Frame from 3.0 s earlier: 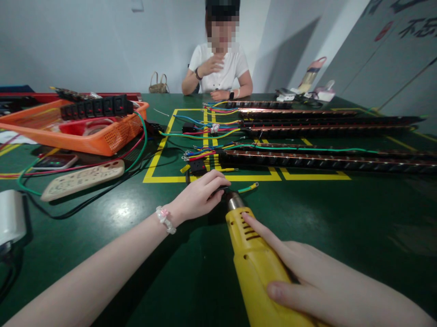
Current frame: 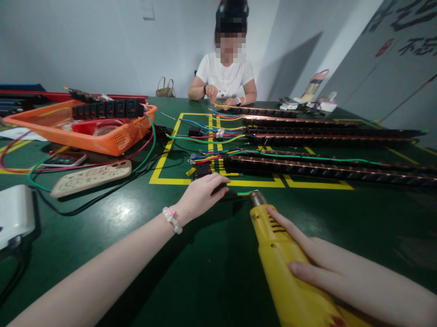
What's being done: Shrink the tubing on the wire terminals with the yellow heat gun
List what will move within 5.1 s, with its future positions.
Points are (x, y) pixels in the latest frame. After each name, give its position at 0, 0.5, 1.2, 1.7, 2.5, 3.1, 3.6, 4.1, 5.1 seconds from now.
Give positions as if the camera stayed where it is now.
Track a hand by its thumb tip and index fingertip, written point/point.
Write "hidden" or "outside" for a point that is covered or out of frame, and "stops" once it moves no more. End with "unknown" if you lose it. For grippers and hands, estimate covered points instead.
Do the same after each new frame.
yellow heat gun: (285, 265) (264, 268) (284, 268) (282, 267) (278, 267) (263, 272) (281, 272) (287, 265) (272, 269)
left hand: (227, 189)/(230, 184) (229, 190)/(229, 185) (221, 187)/(222, 188) (221, 184)/(220, 186) (226, 189)/(228, 186) (232, 196)/(228, 191) (231, 194)/(225, 193) (227, 194)/(222, 190) (230, 192)/(229, 190)
right hand: (284, 257)/(271, 211) (265, 264)/(253, 219) (282, 258)/(267, 216) (281, 254)/(269, 213) (274, 255)/(264, 213) (266, 280)/(251, 228) (283, 262)/(267, 220) (284, 248)/(272, 210) (277, 265)/(262, 221)

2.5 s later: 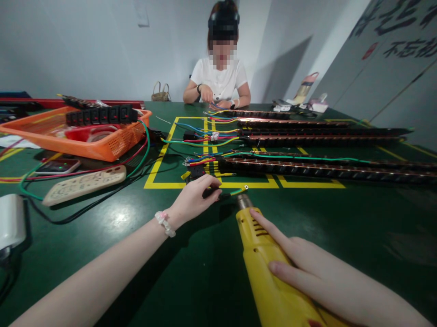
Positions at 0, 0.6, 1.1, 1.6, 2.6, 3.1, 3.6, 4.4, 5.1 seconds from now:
yellow heat gun: (270, 268) (255, 274) (273, 273) (279, 265) (264, 270) hidden hidden (258, 266) hidden
left hand: (220, 191)/(221, 188) (225, 198)/(221, 194) (224, 197)/(218, 196) (220, 196)/(216, 193) (224, 195)/(223, 192) (222, 196)/(223, 194) (222, 192)/(222, 191) (223, 193)/(226, 190) (219, 191)/(225, 192)
right hand: (265, 255)/(256, 214) (257, 281)/(244, 229) (274, 263)/(259, 221) (275, 249)/(264, 211) (268, 266)/(254, 222) unknown

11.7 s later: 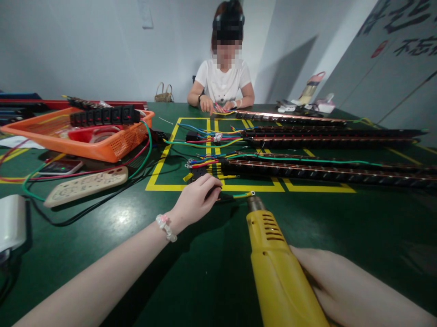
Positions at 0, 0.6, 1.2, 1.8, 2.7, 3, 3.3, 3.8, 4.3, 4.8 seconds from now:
yellow heat gun: (279, 270) (255, 271) (247, 276) (244, 275) (286, 274) (285, 277) (280, 278) (247, 281) (244, 279) (246, 283)
right hand: (298, 272)/(278, 267) (277, 265)/(265, 268) (265, 267)/(255, 263) (268, 269)/(256, 262) (296, 270)/(286, 267) (294, 267)/(285, 265) (290, 268)/(279, 267) (262, 267)/(256, 266) (263, 267)/(253, 264) (266, 247)/(248, 229)

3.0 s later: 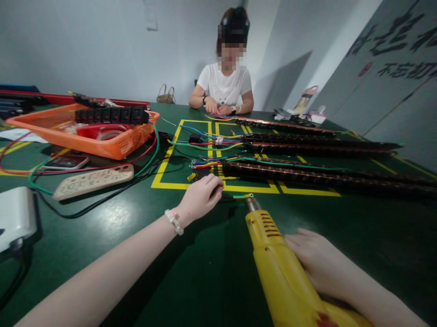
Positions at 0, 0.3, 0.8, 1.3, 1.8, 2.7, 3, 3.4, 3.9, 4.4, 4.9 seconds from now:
yellow heat gun: (279, 268) (274, 269) (246, 271) (243, 269) (247, 270) (245, 265) (244, 264) (244, 264) (268, 264) (275, 262) (260, 264)
right hand: (287, 259)/(279, 258) (283, 259)/(274, 259) (260, 259)/(253, 258) (260, 259)/(251, 256) (264, 239)/(248, 224) (241, 243)/(243, 212) (241, 243)/(243, 212) (244, 242)/(245, 213) (268, 235)/(266, 213) (275, 231)/(274, 211) (260, 233)/(258, 212)

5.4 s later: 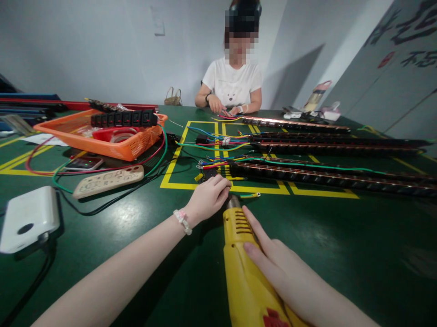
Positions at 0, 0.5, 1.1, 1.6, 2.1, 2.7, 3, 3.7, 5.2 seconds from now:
yellow heat gun: (246, 265) (246, 265) (285, 264) (273, 267) (248, 265) (247, 264) (273, 265) (273, 270) (280, 257)
black connector with green ring-terminal wire: (231, 194) (230, 194) (232, 196) (234, 196) (232, 194) (231, 193) (230, 194) (228, 194) (188, 175)
left hand: (229, 188)/(232, 188) (228, 188)/(231, 188) (227, 187)/(232, 188) (228, 188)/(231, 189) (228, 188)/(231, 189) (228, 187)/(231, 189) (228, 187)/(230, 187) (212, 189)/(213, 189) (262, 163)/(254, 157)
right hand: (244, 234)/(245, 208) (247, 236)/(247, 210) (286, 230)/(282, 209) (272, 233)/(270, 209) (246, 235)/(247, 208) (248, 234)/(248, 209) (275, 234)/(272, 211) (281, 240)/(273, 211) (287, 259)/(276, 221)

